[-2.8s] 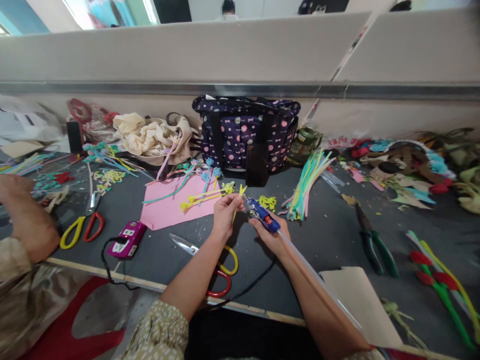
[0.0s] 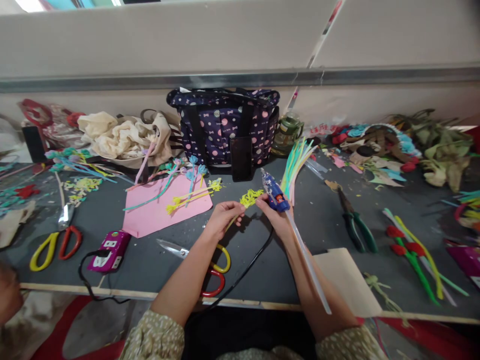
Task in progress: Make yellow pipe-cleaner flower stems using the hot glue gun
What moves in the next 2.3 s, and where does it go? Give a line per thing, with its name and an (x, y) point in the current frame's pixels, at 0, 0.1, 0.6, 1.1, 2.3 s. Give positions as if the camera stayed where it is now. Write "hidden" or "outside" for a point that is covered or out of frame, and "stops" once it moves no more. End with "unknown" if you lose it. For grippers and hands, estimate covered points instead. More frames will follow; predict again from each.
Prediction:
blue hot glue gun: (275, 194) (274, 194) (272, 195) (270, 197) (265, 199)

